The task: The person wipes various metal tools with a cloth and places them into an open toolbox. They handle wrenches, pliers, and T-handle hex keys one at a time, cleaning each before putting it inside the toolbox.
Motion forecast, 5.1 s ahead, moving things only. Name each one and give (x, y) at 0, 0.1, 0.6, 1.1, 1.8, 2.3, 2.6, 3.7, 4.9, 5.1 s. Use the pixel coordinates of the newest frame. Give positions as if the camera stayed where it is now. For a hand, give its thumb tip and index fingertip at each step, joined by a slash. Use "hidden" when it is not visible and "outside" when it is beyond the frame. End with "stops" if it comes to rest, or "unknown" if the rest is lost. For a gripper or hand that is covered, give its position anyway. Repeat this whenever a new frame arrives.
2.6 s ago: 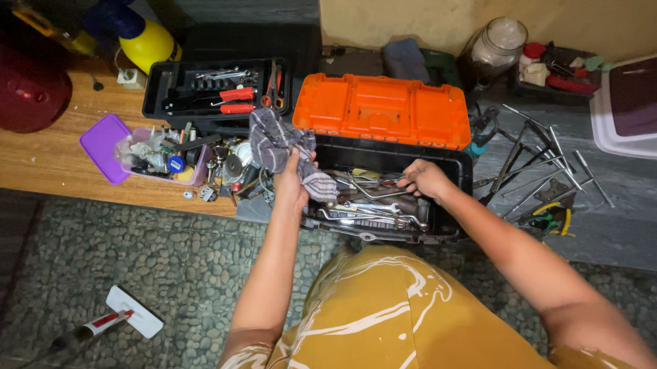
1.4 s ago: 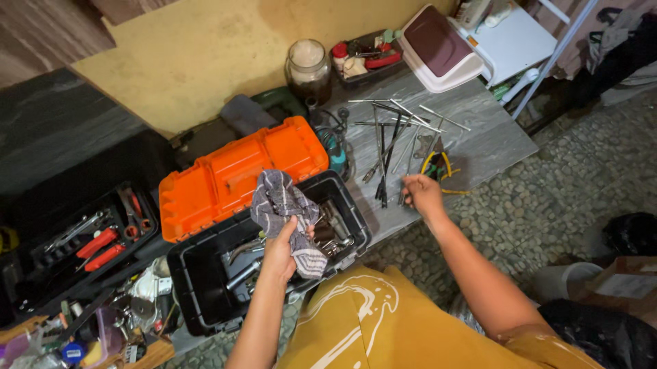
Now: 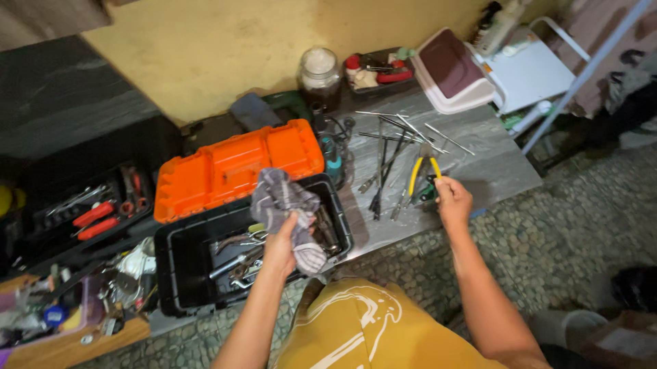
striped purple-grey cloth: (285, 210) (292, 206) (295, 211) (81, 324) (70, 332) (64, 335) (64, 334) (62, 329) (171, 249) (213, 228)
pliers with thick yellow handles: (424, 166) (401, 171) (323, 188) (229, 238) (212, 248) (210, 243) (208, 240) (220, 254) stops
left hand: (295, 214)/(299, 211) (303, 213)/(304, 205) (317, 219)/(325, 211) (117, 307)/(112, 294) (102, 317)/(100, 303) (96, 319)/(97, 307) (98, 319)/(96, 306) (94, 313)/(93, 299) (196, 253)/(202, 239) (237, 234)/(245, 224)
right hand: (439, 182)/(437, 182) (420, 187)/(418, 184) (333, 212)/(330, 209) (228, 226)/(230, 221) (208, 248)/(212, 240) (198, 254)/(195, 251) (202, 245)/(197, 236) (236, 234)/(223, 223) (242, 239)/(236, 230) (294, 209)/(289, 205)

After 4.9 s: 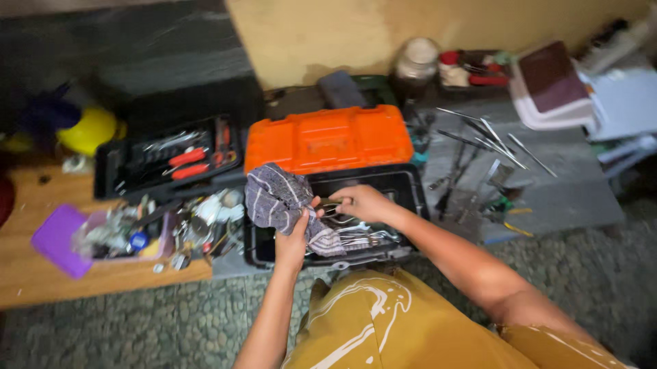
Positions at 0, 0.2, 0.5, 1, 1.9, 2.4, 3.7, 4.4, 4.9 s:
striped purple-grey cloth: (282, 202) (323, 192) (385, 186) (403, 193) (430, 199) (328, 200) (193, 234) (180, 241) (241, 205)
green-handled pliers: (499, 204) (499, 204) (499, 204) (511, 212) (448, 215) (380, 201) (298, 213) (290, 222) (296, 224)
left hand: (304, 212)/(308, 200) (345, 204)/(350, 196) (402, 203)/(407, 194) (421, 207)/(425, 200) (449, 219)/(448, 214) (338, 197)/(336, 190) (209, 228)/(208, 223) (197, 233)/(197, 228) (259, 205)/(260, 201)
right hand: (338, 209)/(333, 199) (401, 193)/(396, 187) (517, 216)/(514, 213) (525, 216)/(532, 230) (477, 231)/(484, 224) (399, 213)/(402, 202) (303, 229)/(294, 208) (285, 220)/(282, 218) (316, 201)/(311, 199)

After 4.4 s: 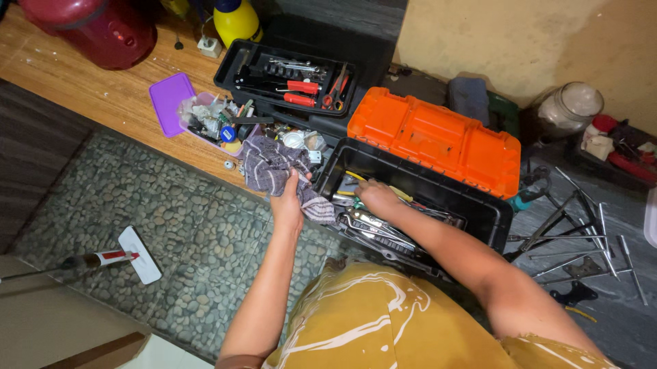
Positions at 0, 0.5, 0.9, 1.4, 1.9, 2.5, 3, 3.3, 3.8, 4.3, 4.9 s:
striped purple-grey cloth: (277, 171) (343, 168) (437, 198) (493, 226) (504, 238) (531, 268) (466, 217) (436, 203) (293, 161) (297, 161) (340, 165)
needle-nose pliers with thin yellow handles: (578, 313) (578, 313) (578, 313) (576, 321) (569, 322) (533, 275) (490, 242) (466, 198) (369, 205) (359, 223) hidden
left hand: (294, 172)/(295, 167) (359, 176)/(360, 173) (449, 216)/(452, 211) (504, 249)/(504, 247) (514, 258)/(515, 254) (545, 295)/(546, 285) (479, 224)/(486, 219) (454, 221)/(450, 213) (308, 167)/(304, 158) (312, 169)/(314, 162) (354, 175)/(358, 170)
right hand: (364, 199)/(360, 195) (405, 199)/(400, 194) (534, 236)/(528, 228) (620, 341)/(626, 340) (601, 354)/(607, 354) (565, 320)/(577, 309) (517, 274)/(525, 269) (493, 227)/(494, 220) (381, 202)/(376, 200) (360, 212)/(356, 209) (375, 216)/(373, 210)

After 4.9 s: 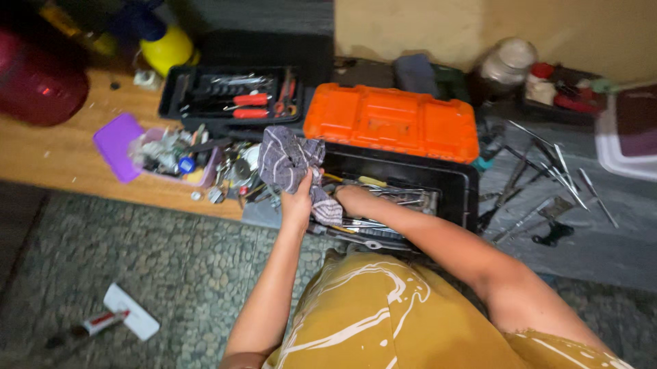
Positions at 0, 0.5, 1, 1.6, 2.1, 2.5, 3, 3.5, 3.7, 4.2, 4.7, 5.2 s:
striped purple-grey cloth: (294, 165) (378, 165) (442, 183) (458, 187) (464, 187) (480, 190) (441, 189) (463, 178) (447, 181) (272, 167) (253, 166) (271, 161)
flat black metal bracket: (554, 234) (554, 234) (554, 234) (562, 241) (562, 244) (527, 206) (462, 192) (414, 188) (395, 187) (352, 183) (336, 181) hidden
left hand: (310, 172)/(313, 166) (392, 180)/(394, 173) (451, 203)/(455, 198) (468, 207)/(469, 202) (474, 206)/(476, 203) (485, 213)/(486, 200) (443, 191)/(458, 190) (453, 203)/(460, 188) (434, 204)/(441, 185) (285, 176)/(275, 169) (264, 177)/(260, 171) (284, 172)/(277, 165)
right hand: (343, 208)/(341, 202) (438, 192)/(435, 185) (586, 256)/(585, 259) (577, 243)/(596, 255) (585, 247)/(596, 258) (562, 217)/(567, 211) (496, 211)/(501, 205) (479, 191)/(479, 186) (455, 183)/(458, 179) (361, 183)/(364, 179) (336, 179)/(337, 177) (345, 192)/(341, 184)

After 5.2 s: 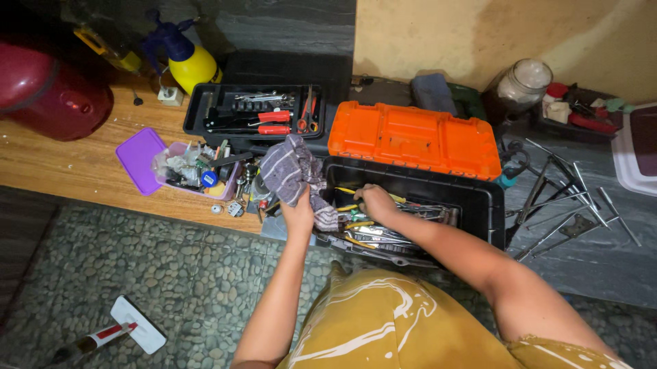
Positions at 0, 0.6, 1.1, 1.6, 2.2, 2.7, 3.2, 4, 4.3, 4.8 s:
striped purple-grey cloth: (294, 175) (374, 174) (444, 195) (489, 216) (490, 221) (492, 225) (504, 238) (466, 228) (441, 219) (391, 209)
flat grey metal plate: (578, 227) (578, 227) (578, 227) (578, 227) (579, 240) (585, 238) (480, 220) (446, 203) (429, 196) (397, 196)
left hand: (306, 186)/(299, 180) (378, 187)/(376, 180) (444, 208)/(441, 198) (491, 231)/(490, 221) (496, 234)/(492, 222) (499, 237)/(494, 224) (502, 242)/(515, 239) (470, 231)/(475, 224) (450, 222)/(450, 216) (398, 222)/(394, 209)
right hand: (363, 206)/(358, 199) (412, 212)/(410, 202) (571, 244)/(568, 238) (600, 252)/(602, 257) (594, 244)/(605, 258) (609, 250)/(613, 253) (530, 253)/(534, 253) (497, 247)/(500, 242) (468, 232)/(476, 221) (416, 206)/(415, 202)

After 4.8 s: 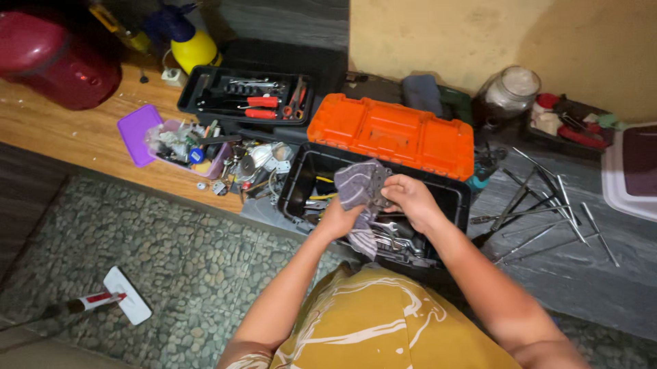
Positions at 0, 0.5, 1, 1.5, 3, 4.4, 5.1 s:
striped purple-grey cloth: (359, 193) (259, 172) (263, 171) (264, 167) (473, 212) (497, 249) (516, 271)
flat grey metal plate: (379, 188) (331, 183) (321, 182) (318, 187) hidden hidden hidden
silver T-handle wrench: hidden hidden hidden hidden hidden (511, 186) (545, 180)
left hand: (365, 206)/(363, 193) (267, 177)/(260, 168) (271, 179)/(269, 173) (272, 176)/(269, 167) (468, 253)/(481, 223) (446, 237)/(457, 218) (466, 224)/(472, 196)
right hand: (384, 191)/(384, 188) (337, 184)/(333, 182) (327, 189)/(325, 178) (319, 197)/(318, 182) (468, 223)/(505, 199) (514, 212)/(519, 214) (529, 250)/(540, 240)

